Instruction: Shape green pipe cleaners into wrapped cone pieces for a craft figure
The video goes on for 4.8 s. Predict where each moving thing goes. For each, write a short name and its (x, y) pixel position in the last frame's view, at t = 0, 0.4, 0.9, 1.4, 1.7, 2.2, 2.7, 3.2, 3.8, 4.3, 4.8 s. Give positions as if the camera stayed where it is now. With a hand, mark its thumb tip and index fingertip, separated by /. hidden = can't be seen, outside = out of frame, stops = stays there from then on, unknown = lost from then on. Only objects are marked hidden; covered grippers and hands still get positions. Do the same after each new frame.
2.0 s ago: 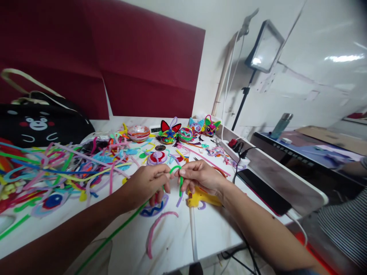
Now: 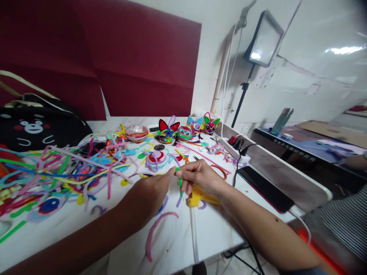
green pipe cleaner: (178, 171) (178, 173) (177, 171) (172, 173) (171, 177) (172, 179) (171, 177) (175, 172) (181, 174) stops
left hand: (162, 185)/(175, 170) (162, 186)/(175, 173) (166, 183)/(175, 174) (172, 178)/(176, 172) (175, 178)/(170, 180) (178, 181)/(172, 190) (176, 175)/(171, 180) (178, 169)/(173, 171) (186, 175)/(180, 181) (186, 173)/(182, 178) (188, 176)/(183, 179)
right hand: (176, 174)/(173, 180) (175, 175)/(173, 181) (176, 174)/(174, 179) (178, 169)/(179, 175) (181, 165)/(185, 174) (182, 162)/(184, 170) (178, 184)/(173, 175) (173, 190)/(177, 182) (184, 167)/(187, 170) (183, 165)/(185, 167) (186, 159)/(189, 170)

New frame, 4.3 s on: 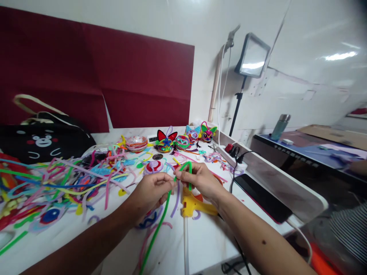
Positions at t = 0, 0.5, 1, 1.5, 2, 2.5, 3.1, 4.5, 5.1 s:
green pipe cleaner: (174, 182) (175, 182) (171, 175) (174, 171) (175, 176) (170, 165) (167, 166) (171, 159) (173, 159)
left hand: (178, 183)/(174, 188) (179, 186)/(175, 189) (174, 175)/(171, 179) (176, 169)/(172, 170) (169, 150)/(170, 157) (167, 149)/(168, 148) (164, 153)/(168, 152) (177, 168)/(172, 165) (176, 168)/(172, 163)
right hand: (174, 175)/(177, 177) (177, 169)/(181, 180) (180, 178)/(177, 174) (176, 186)/(178, 178) (179, 183)/(178, 180) (172, 183)/(172, 176) (175, 184)/(167, 181) (177, 181)/(170, 179) (180, 179)/(171, 177)

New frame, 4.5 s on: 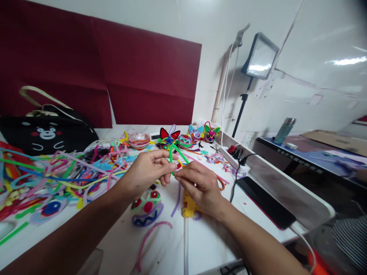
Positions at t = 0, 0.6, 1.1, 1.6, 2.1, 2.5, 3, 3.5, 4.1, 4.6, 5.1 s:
left hand: (181, 166)/(176, 163) (180, 166)/(175, 161) (173, 159)/(170, 154) (172, 163)/(169, 163) (170, 163)/(170, 157) (172, 164)/(171, 161) (174, 164)/(167, 170) (172, 161)/(171, 167) (179, 161)/(176, 164) (188, 169)/(182, 165) (185, 169)/(179, 166)
right hand: (180, 179)/(173, 177) (183, 178)/(174, 176) (192, 166)/(187, 164) (189, 170)/(184, 166) (188, 172)/(184, 170) (187, 173)/(182, 168) (190, 172)/(181, 171) (184, 172)/(179, 170) (184, 167)/(186, 164) stops

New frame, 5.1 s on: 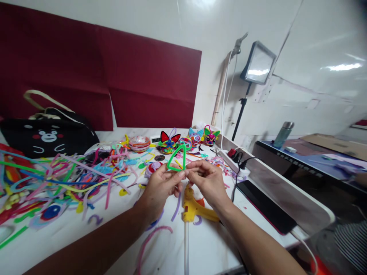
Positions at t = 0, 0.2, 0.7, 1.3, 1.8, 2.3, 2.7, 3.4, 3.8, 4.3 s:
green pipe cleaner: (178, 160) (178, 160) (177, 160) (177, 161) (177, 161) (177, 162) (179, 163) (180, 163) (181, 162) (185, 166)
left hand: (186, 173)/(180, 170) (185, 173)/(180, 170) (184, 173)/(179, 174) (182, 172)/(180, 176) (183, 172)/(180, 175) (184, 172)/(177, 171) (184, 174)/(179, 169) (185, 176)/(183, 180) (185, 174)/(183, 177) (188, 182)/(184, 184)
right hand: (185, 172)/(187, 169) (185, 173)/(186, 169) (183, 174)/(183, 169) (184, 173)/(183, 166) (184, 174)/(186, 165) (183, 174)/(186, 165) (182, 172)/(184, 172) (183, 173)/(186, 175) (185, 179)/(186, 172) (186, 184)/(190, 180)

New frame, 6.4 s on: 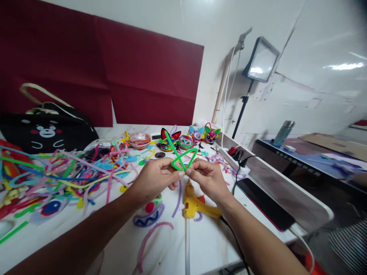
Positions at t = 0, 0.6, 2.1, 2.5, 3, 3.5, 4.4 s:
left hand: (186, 177)/(182, 173) (184, 168)/(179, 156) (180, 160)/(178, 163) (179, 158)/(174, 165) (181, 160)/(177, 165) (181, 161)/(179, 164) (182, 162)/(179, 168)
right hand: (186, 171)/(190, 176) (187, 172)/(191, 177) (188, 168)/(191, 174) (187, 169)/(190, 172) (185, 170)/(188, 174) (186, 169)/(186, 171) (184, 170)/(184, 171)

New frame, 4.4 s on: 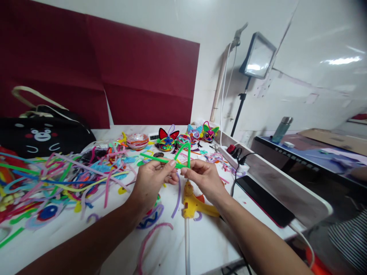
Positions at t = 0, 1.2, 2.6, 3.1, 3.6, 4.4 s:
green pipe cleaner: (179, 160) (183, 164) (187, 166) stops
left hand: (179, 162)/(177, 168) (180, 169)/(179, 177) (181, 172)/(178, 180) (180, 173)/(179, 181) (182, 173)/(179, 173) (181, 172)/(179, 172)
right hand: (181, 171)/(181, 171) (182, 171)/(185, 174) (182, 176)/(186, 179) (182, 178)/(185, 177) stops

